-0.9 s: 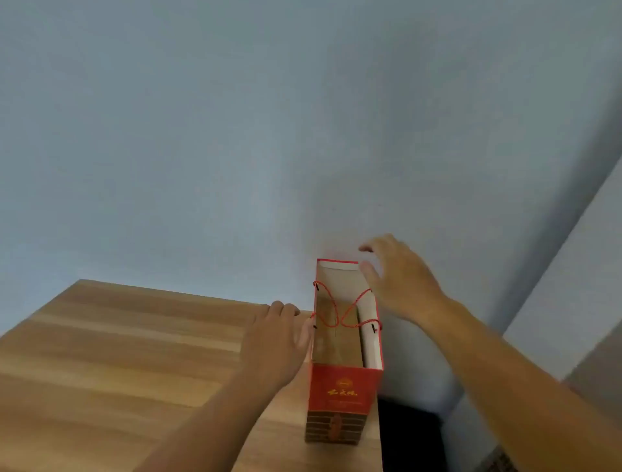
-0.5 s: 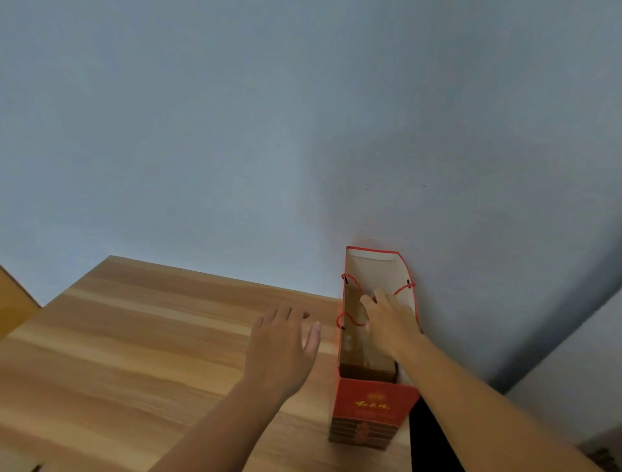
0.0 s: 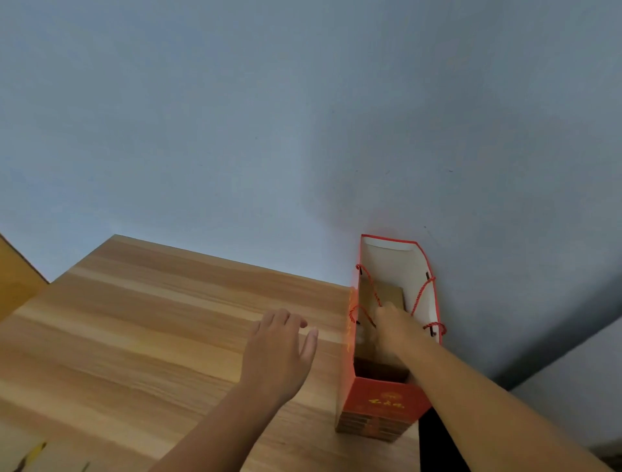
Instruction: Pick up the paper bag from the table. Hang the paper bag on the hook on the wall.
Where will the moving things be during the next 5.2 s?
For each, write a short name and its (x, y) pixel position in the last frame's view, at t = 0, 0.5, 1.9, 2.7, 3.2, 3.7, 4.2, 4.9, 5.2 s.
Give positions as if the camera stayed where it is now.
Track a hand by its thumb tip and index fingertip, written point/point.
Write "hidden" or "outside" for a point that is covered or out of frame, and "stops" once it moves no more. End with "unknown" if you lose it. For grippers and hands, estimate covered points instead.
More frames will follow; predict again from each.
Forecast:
red paper gift bag: (389, 352) (337, 381) outside outside outside outside outside outside outside
left hand: (318, 328)/(309, 321) (306, 288)/(297, 277) outside outside outside outside outside outside outside
right hand: (385, 337)/(380, 330) (350, 243)/(353, 239) outside outside outside outside outside outside outside

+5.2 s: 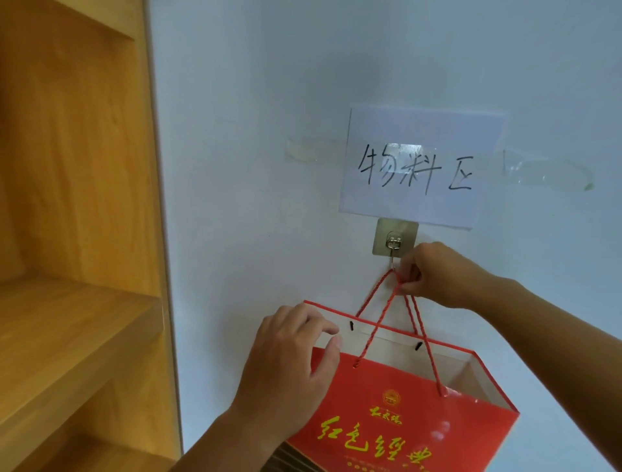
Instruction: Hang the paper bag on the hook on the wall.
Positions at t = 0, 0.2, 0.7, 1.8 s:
right hand: (398, 290)/(406, 287) (402, 280)/(407, 275) (384, 258)/(392, 253) (394, 285)/(381, 273)

